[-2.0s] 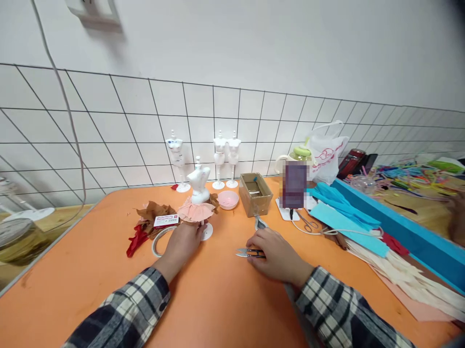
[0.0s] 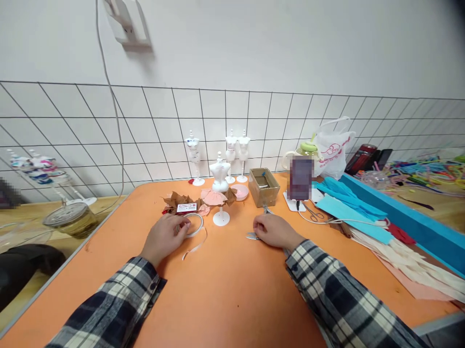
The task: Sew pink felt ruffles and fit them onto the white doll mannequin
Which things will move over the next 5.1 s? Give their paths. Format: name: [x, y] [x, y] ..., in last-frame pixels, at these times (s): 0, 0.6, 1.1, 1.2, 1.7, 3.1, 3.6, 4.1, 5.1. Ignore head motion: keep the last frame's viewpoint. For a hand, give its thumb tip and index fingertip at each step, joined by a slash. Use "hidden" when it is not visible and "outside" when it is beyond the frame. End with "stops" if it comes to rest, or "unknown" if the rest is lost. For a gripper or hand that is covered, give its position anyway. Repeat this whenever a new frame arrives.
black thread snips: [256, 237] [252, 230] [253, 228] [254, 229] [254, 225] [247, 226] stops
pink fabric piece: hidden hidden [200, 216] [221, 247] [227, 248] [232, 234] stops
white tape roll: [191, 225] [191, 225] [191, 225] [191, 225] [191, 225] [200, 232] [213, 238] [217, 249] [211, 237]
left hand: [188, 223]/[189, 223] [205, 206]/[202, 209] [201, 218]/[198, 222] [219, 239]/[215, 245] [222, 238]/[223, 236] [205, 240]/[204, 244] [218, 243]/[215, 224] [231, 262]/[227, 233] [210, 256]/[224, 253]
right hand: [259, 229]/[257, 230] [257, 238]/[258, 230] [256, 231]/[255, 228] [256, 229]/[255, 227] [259, 225]/[258, 225] [247, 231]/[243, 222] [228, 261]/[222, 256] [227, 259]/[225, 248] [238, 239]/[239, 248]

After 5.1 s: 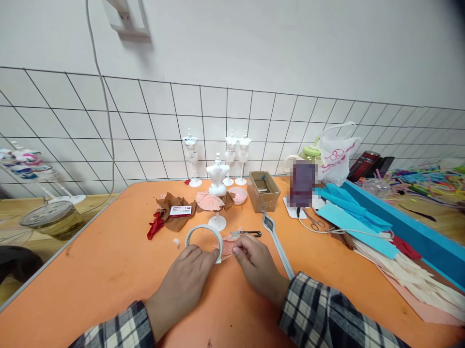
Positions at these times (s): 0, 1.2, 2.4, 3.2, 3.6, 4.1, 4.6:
black thread snips: [247, 234] [247, 234] [247, 234] [253, 233] [229, 251] [230, 248] [234, 251]
white tape roll: [204, 245] [212, 251] [211, 251] [208, 237] [209, 239] [212, 242] [212, 242]
left hand: [202, 267]/[218, 263] [218, 278]/[218, 271] [216, 274]/[223, 272] [217, 243]/[219, 237] [219, 250]/[221, 246] [221, 257]/[224, 255] [223, 257]/[223, 258]
right hand: [234, 249]/[235, 258] [236, 270]/[237, 274] [229, 266]/[226, 266] [258, 237]/[246, 231] [234, 249]/[230, 258] stops

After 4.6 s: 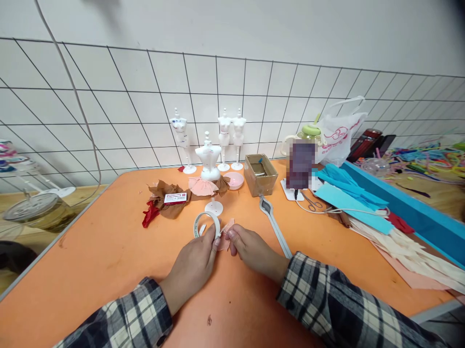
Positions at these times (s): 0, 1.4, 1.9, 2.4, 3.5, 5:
black thread snips: [230, 235] [247, 213] [254, 215] stops
white tape roll: [207, 228] [209, 225] [186, 215] stops
left hand: [219, 241]/[220, 242] [217, 239]/[220, 241] [185, 229]/[195, 219] [228, 279]/[238, 246] [219, 255]/[220, 255] [218, 251]/[219, 252]
right hand: [231, 231]/[230, 243] [246, 216]/[248, 218] [257, 214]/[250, 210] [236, 238]/[227, 227] [232, 250]/[225, 243] [269, 232]/[266, 217]

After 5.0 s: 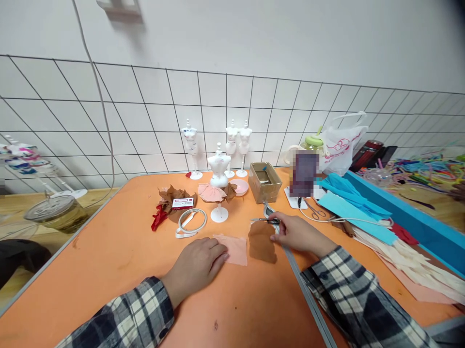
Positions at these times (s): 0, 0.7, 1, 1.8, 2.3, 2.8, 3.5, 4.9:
pink fabric piece: [232, 249] [230, 250] [232, 252] [225, 281] stops
brown fabric piece: [262, 242] [256, 246] [262, 273] [241, 258] [237, 276] [239, 276] [239, 266] [172, 208]
left hand: [225, 255]/[225, 257] [224, 256]/[224, 258] [225, 255]/[226, 253] [226, 257]/[229, 258] [217, 266]/[228, 266] [217, 267]/[228, 267] [220, 261]/[227, 262] [168, 213]/[176, 209]
right hand: [275, 239]/[271, 224] [264, 242]/[268, 240] [271, 258]/[274, 259] [253, 241]/[250, 224] [260, 221]/[257, 221] [259, 221]/[256, 209] [255, 229]/[250, 216] [184, 206]/[183, 196]

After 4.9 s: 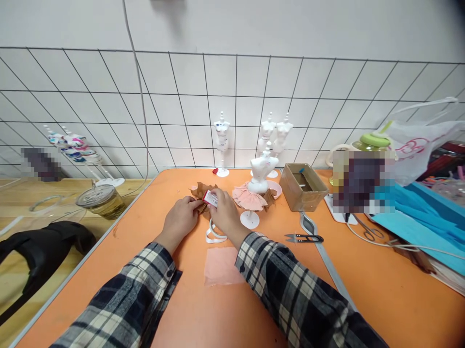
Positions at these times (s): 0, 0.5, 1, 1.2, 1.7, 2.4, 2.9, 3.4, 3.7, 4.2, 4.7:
pink fabric piece: [222, 266] [222, 266] [231, 296] [253, 285] [259, 252] [258, 245] [257, 244] [254, 254] [254, 253] [253, 251] [251, 250]
red fabric scrap: hidden [190, 204] [188, 216] stops
left hand: [195, 210]/[203, 205] [196, 209]/[194, 207] [239, 287]/[237, 285] [255, 272]/[248, 272] [250, 261]/[263, 246] [254, 260]/[262, 256] [252, 261]/[260, 255] [246, 272]/[257, 262] [251, 274]/[252, 275] stops
right hand: [212, 205]/[211, 193] [198, 226]/[199, 212] [254, 296]/[253, 296] [273, 285]/[266, 280] outside/[245, 344] [323, 191]/[310, 187] [314, 195]/[308, 188] [266, 276]/[266, 274] [268, 276]/[270, 274] [263, 270]/[261, 273] [262, 269]/[263, 272]

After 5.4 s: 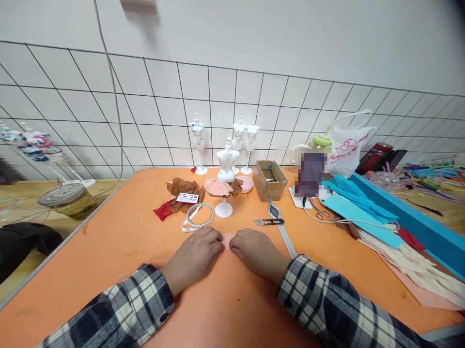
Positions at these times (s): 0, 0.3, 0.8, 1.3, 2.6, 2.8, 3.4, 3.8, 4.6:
pink fabric piece: [227, 241] [227, 244] [227, 246] [227, 248] [229, 238] [232, 239] [233, 242] [249, 261] [276, 269]
left hand: [223, 249]/[222, 254] [221, 248]/[222, 251] [222, 248]/[223, 249] [221, 248]/[224, 251] [218, 240]/[220, 244] [220, 242]/[221, 246] [224, 246]/[223, 251] [236, 261]/[238, 266] [263, 268]/[266, 272]
right hand: [235, 248]/[236, 252] [234, 247]/[235, 249] [233, 247]/[235, 249] [234, 247]/[232, 249] [262, 219]/[258, 217] [272, 216]/[269, 218] [264, 217]/[262, 220] [263, 214]/[260, 216] [260, 216]/[257, 217]

